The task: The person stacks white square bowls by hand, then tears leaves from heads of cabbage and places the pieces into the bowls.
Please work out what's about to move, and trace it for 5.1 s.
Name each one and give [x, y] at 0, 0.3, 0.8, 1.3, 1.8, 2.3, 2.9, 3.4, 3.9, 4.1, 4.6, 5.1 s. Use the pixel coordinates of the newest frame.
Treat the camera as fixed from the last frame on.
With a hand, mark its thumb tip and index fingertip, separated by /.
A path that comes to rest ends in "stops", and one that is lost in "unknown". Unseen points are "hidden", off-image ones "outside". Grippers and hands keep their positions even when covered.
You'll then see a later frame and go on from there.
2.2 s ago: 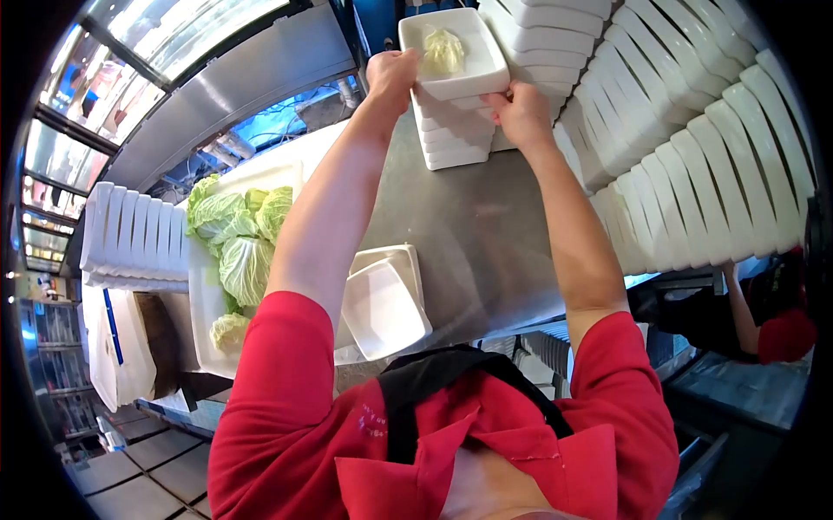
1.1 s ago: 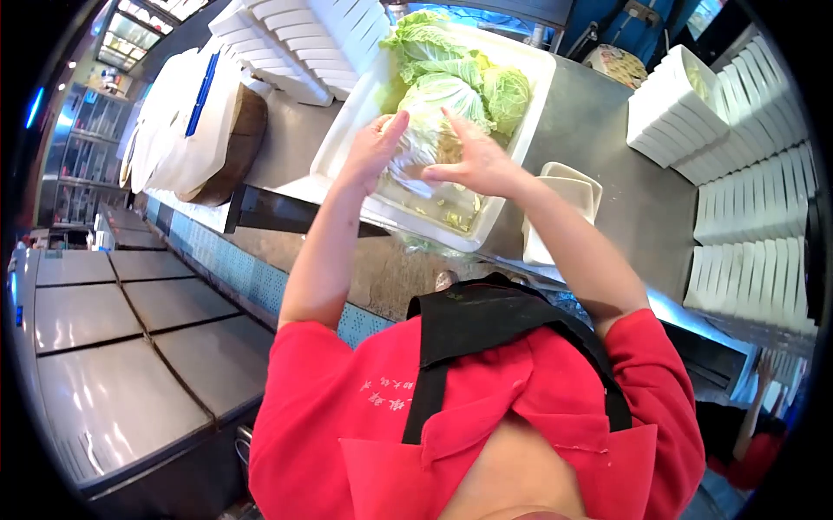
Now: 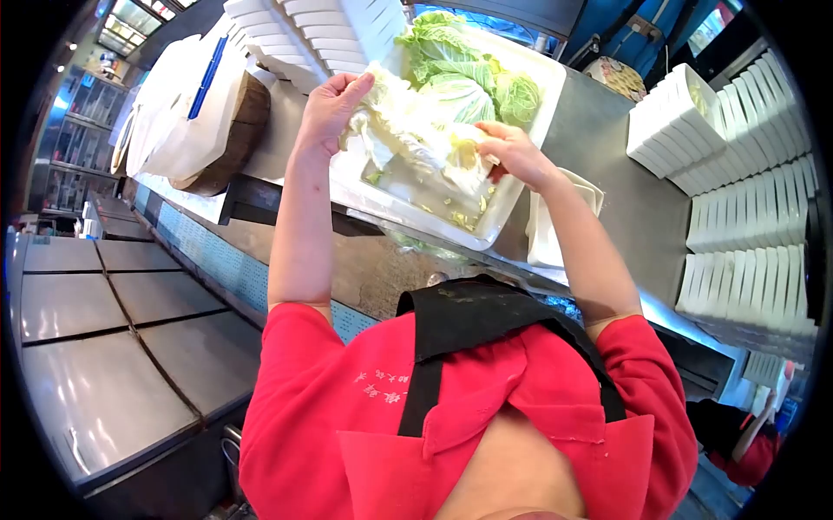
white square bowl: [557, 227] [557, 227] [557, 227] [557, 227] [557, 227] [557, 227] [623, 210] [707, 98] [709, 110] stops
white square bowl: [584, 191] [584, 191] [584, 191] [584, 191] [584, 191] [584, 191] [584, 191] [584, 191] [584, 191] [584, 191] [567, 208] [634, 183]
small pale cabbage piece: [424, 153] [424, 153] [424, 153] [424, 153] [424, 153] [424, 153] [424, 153] [424, 153] [424, 153] [424, 153] [410, 157] [414, 168]
bunch of torn cabbage leaves: [397, 120] [421, 96] [499, 125] [557, 178] [606, 232] [564, 215] [631, 208] [710, 93] [711, 96] stops
torn pale cabbage leaves: hidden hidden hidden hidden [527, 205] [525, 203] [558, 196] [575, 210] [580, 213] [583, 214] [564, 212] [635, 190]
left hand: [373, 77]/[373, 85] [418, 62]/[409, 73] [483, 115]/[496, 118] [559, 183]/[563, 158] [546, 181]/[545, 171] [535, 172]/[537, 173] [573, 184]/[572, 163] [573, 213]/[584, 195] unknown
right hand: [478, 140]/[473, 123] [440, 129]/[463, 92] [536, 110]/[519, 91] [573, 193]/[573, 159] [598, 212]/[599, 207] [570, 219]/[578, 207] [658, 233]/[661, 228] [736, 124]/[735, 124] unknown

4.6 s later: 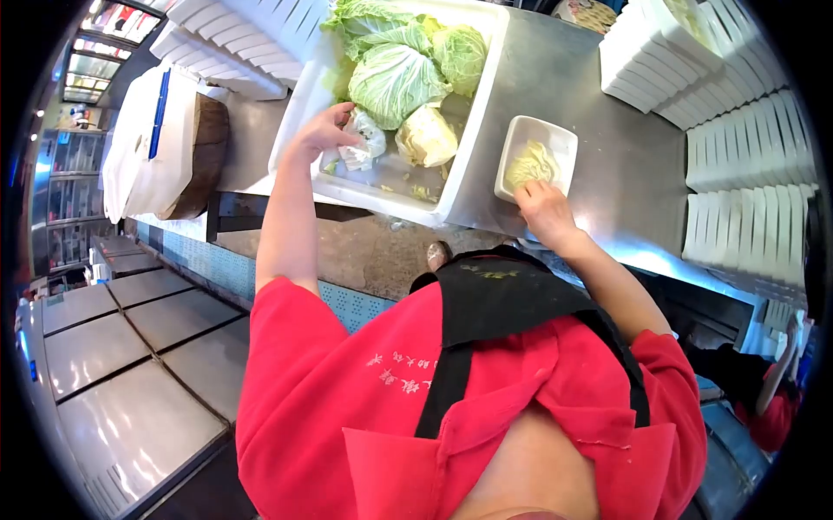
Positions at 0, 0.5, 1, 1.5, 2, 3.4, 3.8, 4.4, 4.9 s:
white square bowl: [538, 160] [575, 119] hidden [718, 13] [713, 12] [690, 0] stops
small pale cabbage piece: [361, 139] [368, 148] [344, 126] [354, 146] [363, 163] stops
torn pale cabbage leaves: [532, 165] [599, 130] hidden [699, 9] [693, 14] hidden hidden hidden hidden
left hand: [356, 140]/[355, 107] [362, 147]/[359, 123] [338, 133]/[343, 94] [583, 15]/outside outside [595, 150]/[584, 124] [540, 299]/[543, 287] [498, 353]/[486, 349] [544, 332]/[537, 328]
right hand: [522, 212]/[524, 202] [611, 188]/[611, 177] unknown

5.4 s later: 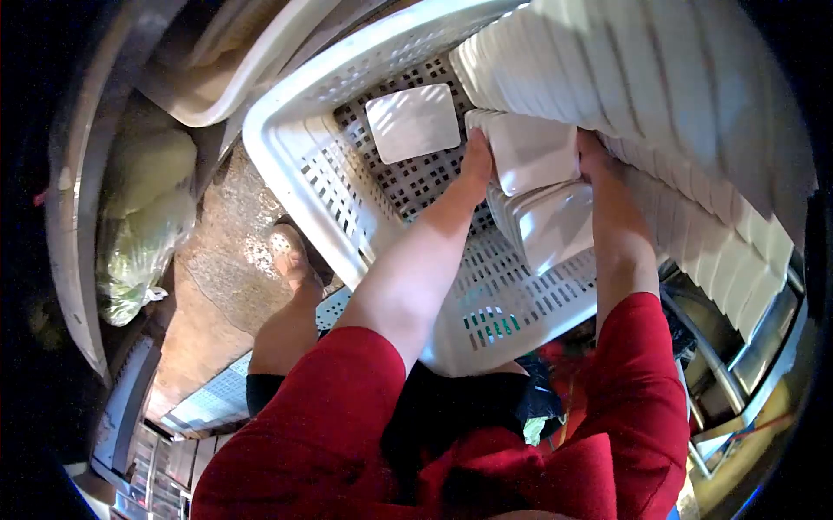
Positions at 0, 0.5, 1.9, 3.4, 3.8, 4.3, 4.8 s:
left hand: [474, 129]/[486, 146] [463, 114]/[501, 123] unknown

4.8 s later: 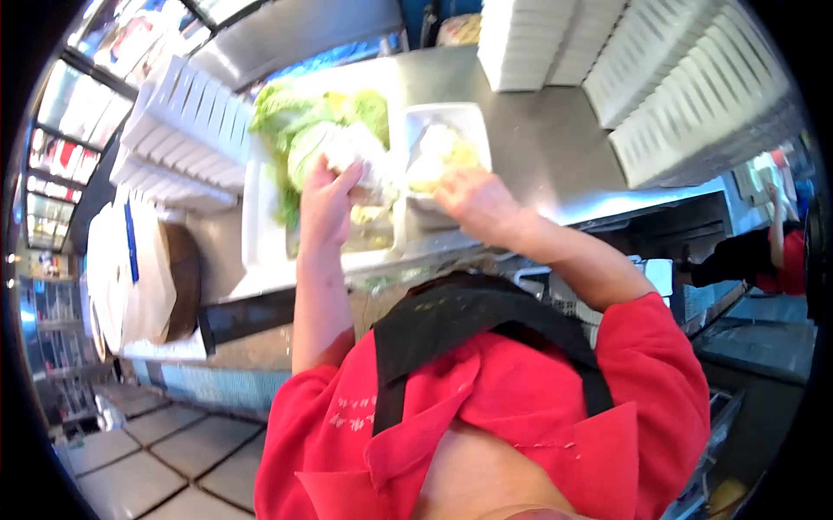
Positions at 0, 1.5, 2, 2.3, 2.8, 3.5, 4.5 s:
white square bowl: [446, 149] [441, 158] outside outside stops
pale cabbage heart: hidden [377, 198] [359, 196] [330, 188] [326, 172] [293, 210] [293, 210]
torn pale cabbage leaves: [442, 156] [440, 162] outside hidden hidden hidden hidden
torn pale cabbage leaves: hidden hidden hidden hidden hidden [342, 191] [450, 186]
left hand: [360, 164]/[352, 144] [361, 214]/[372, 174] [364, 200]/[351, 180] [307, 178]/[314, 170] [304, 178]/[290, 161] [275, 187]/[309, 198] [298, 356]/[312, 364]
right hand: [454, 210]/[454, 198] [456, 213]/[450, 200] outside outside [344, 172]/[342, 146] [328, 153]/[331, 163] [439, 166]/[430, 164]

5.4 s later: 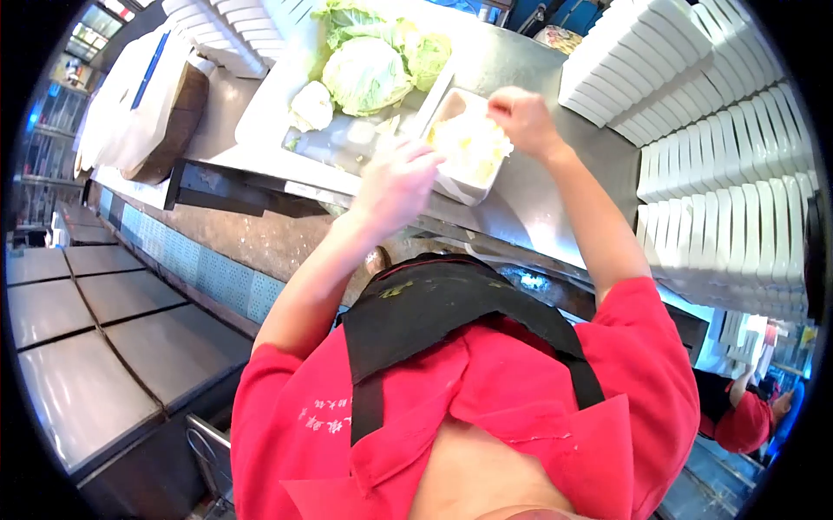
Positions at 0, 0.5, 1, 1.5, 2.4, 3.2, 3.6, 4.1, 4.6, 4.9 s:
white square bowl: [466, 140] [459, 130] [528, 68] outside outside outside hidden hidden hidden hidden
pale cabbage heart: [311, 107] [313, 107] [317, 96] [323, 88] [341, 74] [352, 102] [366, 79] [357, 142] [409, 362] [399, 422]
torn pale cabbage leaves: [467, 143] [458, 129] [547, 75] hidden hidden hidden hidden hidden hidden hidden
cabbage leaf scraps: hidden hidden hidden hidden hidden hidden hidden hidden [381, 433] [383, 476]
left hand: [431, 173]/[437, 161] [301, 103]/[301, 86] [316, 103]/[313, 82] [319, 98]/[317, 65] [313, 71]/[321, 56] [330, 82]/[338, 76] [350, 88]/[359, 63] [317, 129]/[373, 120] [419, 366]/[419, 380] [414, 432]/[408, 439]
right hand: [486, 118]/[486, 110] [453, 176]/[454, 166] [551, 147]/[551, 113] [703, 13]/outside [694, 21]/[693, 3] [344, 102]/[332, 66] [382, 76]/[384, 46] [361, 177]/[399, 126] [393, 438]/[400, 448] [385, 477]/[387, 484]

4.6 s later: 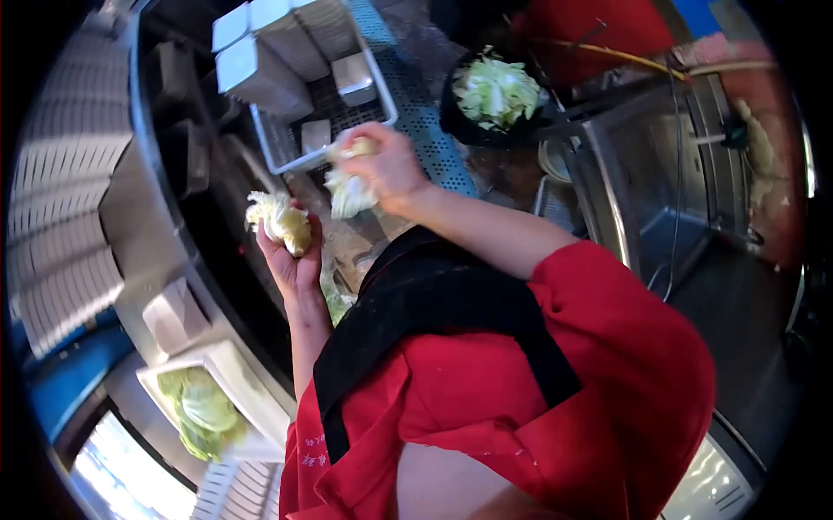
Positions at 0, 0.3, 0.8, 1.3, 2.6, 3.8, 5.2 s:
pale cabbage heart: [281, 222] [355, 157] [326, 161] [181, 392] [228, 419] [230, 409] [230, 410]
cabbage leaf scraps: [350, 182] [511, 81] hidden hidden hidden hidden hidden
left hand: [259, 223]/[275, 204] [331, 145]/[357, 133] [292, 163]/[321, 140] [181, 412]/[179, 403] [222, 421]/[230, 429] [175, 329]/[178, 325] [237, 403]/[238, 415]
right hand: [343, 163]/[349, 143] [508, 79]/[520, 68] [329, 138]/[310, 137] [176, 400]/[166, 382] [169, 332]/[164, 337] [179, 315]/[179, 313] unknown

